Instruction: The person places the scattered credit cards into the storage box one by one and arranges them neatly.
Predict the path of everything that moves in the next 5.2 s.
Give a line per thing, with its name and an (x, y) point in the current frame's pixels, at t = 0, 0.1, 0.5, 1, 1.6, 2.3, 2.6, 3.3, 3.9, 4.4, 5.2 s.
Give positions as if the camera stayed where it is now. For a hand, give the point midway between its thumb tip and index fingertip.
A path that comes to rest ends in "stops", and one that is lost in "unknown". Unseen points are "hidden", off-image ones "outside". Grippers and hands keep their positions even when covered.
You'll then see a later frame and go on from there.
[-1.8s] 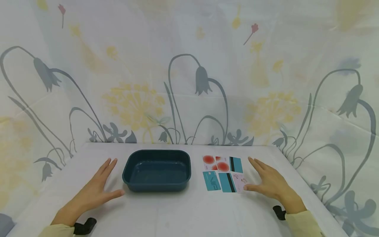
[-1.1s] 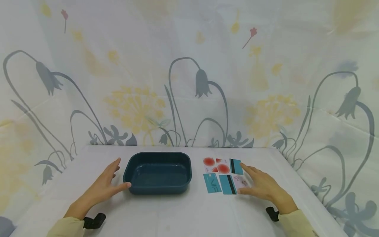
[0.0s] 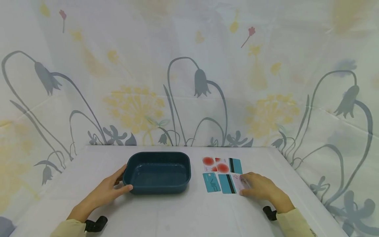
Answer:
pale pink patterned card: (239, 182) (239, 183) (239, 183) (239, 183) (243, 182) (245, 182) (245, 182) (247, 182) (246, 178) (235, 173) (204, 163)
right hand: (242, 185) (243, 185) (243, 187) (242, 185) (247, 184) (249, 185) (251, 185) (250, 184) (249, 178) (238, 174) (206, 164)

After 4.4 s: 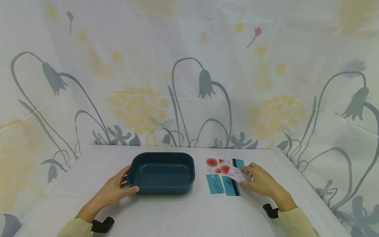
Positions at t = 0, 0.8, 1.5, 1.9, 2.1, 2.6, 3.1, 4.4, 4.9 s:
pale pink patterned card: (239, 175) (208, 165) (184, 162) (172, 161) (167, 161) (160, 160) (158, 163) (154, 172) (154, 173)
right hand: (242, 176) (210, 165) (187, 163) (176, 161) (172, 161) (164, 161) (162, 164) (159, 173) (159, 173)

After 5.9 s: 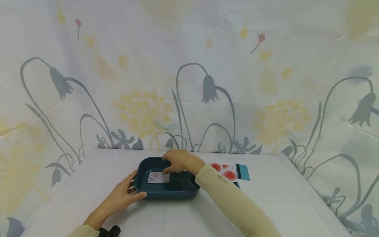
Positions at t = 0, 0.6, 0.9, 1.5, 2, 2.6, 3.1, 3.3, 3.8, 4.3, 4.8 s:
right hand: (165, 166) (179, 166) (188, 167) (207, 170) (225, 169) (239, 168) (241, 171) (241, 172) (243, 176) (243, 175) (246, 176)

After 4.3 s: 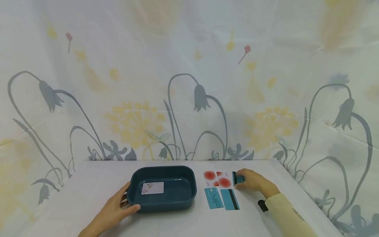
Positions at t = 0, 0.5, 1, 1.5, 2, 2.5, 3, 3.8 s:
right hand: (237, 180) (240, 182) (239, 181) (242, 182) (241, 181) (246, 182) (249, 182) (249, 183)

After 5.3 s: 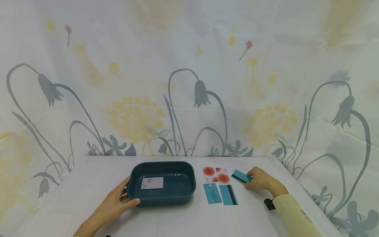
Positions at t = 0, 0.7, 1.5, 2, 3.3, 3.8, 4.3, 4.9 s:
teal card with black stripe: (242, 177) (241, 177) (243, 175) (236, 169) (204, 163) (190, 165) (181, 170) (176, 174)
right hand: (247, 180) (246, 180) (247, 177) (239, 171) (208, 164) (194, 166) (186, 170) (181, 174)

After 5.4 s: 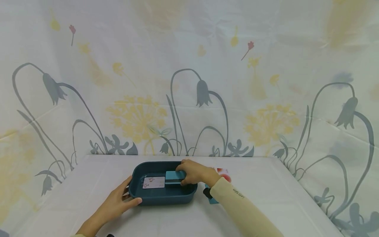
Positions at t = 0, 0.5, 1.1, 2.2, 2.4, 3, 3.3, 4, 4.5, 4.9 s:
right hand: (180, 177) (180, 179) (180, 181) (179, 181) (179, 182) (178, 180) (177, 175) (194, 171) (207, 172) (216, 174)

